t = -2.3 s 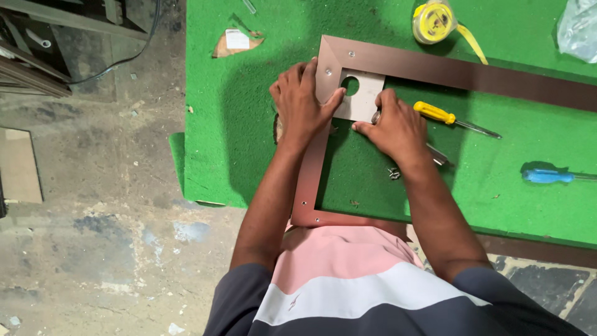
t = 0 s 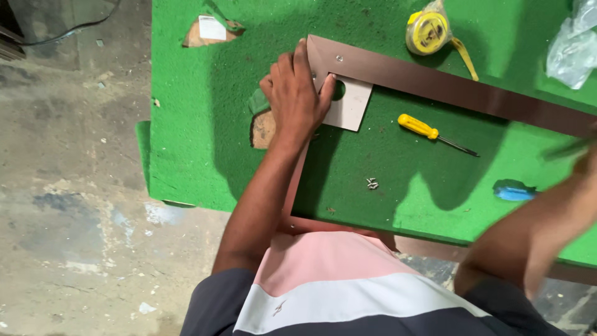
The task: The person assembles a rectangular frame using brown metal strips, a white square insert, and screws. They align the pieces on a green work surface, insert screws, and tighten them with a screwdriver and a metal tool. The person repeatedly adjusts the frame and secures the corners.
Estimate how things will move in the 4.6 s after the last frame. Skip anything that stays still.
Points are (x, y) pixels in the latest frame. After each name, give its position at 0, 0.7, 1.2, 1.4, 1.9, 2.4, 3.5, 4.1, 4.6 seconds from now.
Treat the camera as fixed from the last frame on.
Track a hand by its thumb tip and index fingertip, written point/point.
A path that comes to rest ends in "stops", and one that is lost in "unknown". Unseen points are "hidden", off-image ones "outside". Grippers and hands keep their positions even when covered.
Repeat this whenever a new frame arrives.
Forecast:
silver cylindrical metal tool: (571, 147) (392, 77) (371, 73) (379, 75) (375, 86) (366, 85) (383, 81) (372, 69) (359, 72)
brown metal rectangular frame: (429, 84) (483, 124) stops
left hand: (333, 80)/(301, 41) (310, 52)/(305, 48) (308, 40)/(303, 33) (332, 94)/(327, 65) (367, 111)/(377, 99) (370, 103)/(382, 92) (401, 79)/(391, 60) (382, 68)/(375, 54) (374, 91)/(378, 74)
right hand: outside (451, 67)/(430, 63) (364, 79)/(361, 77) (367, 80)/(364, 65) (348, 89)/(354, 83) (346, 87)/(343, 74) (379, 120)/(367, 118) (360, 105)/(345, 96) (342, 80)/(344, 74)

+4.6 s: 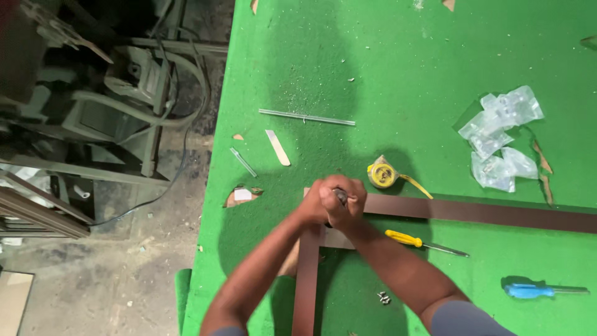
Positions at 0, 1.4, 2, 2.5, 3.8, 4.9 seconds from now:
silver cylindrical metal tool: (340, 196) (406, 269) (374, 198) (341, 181) (391, 278) (391, 278)
brown metal rectangular frame: (424, 208) (424, 208) (422, 201) (395, 196) (430, 179) (407, 183)
left hand: (351, 204)/(350, 194) (344, 234)/(336, 205) (317, 173)/(309, 170) (315, 171)/(306, 168) (308, 178)/(285, 171) (311, 203)/(291, 210)
right hand: (324, 191)/(325, 190) (408, 290)/(402, 267) (376, 185)/(381, 185) (328, 170)/(332, 174) (564, 188)/outside outside

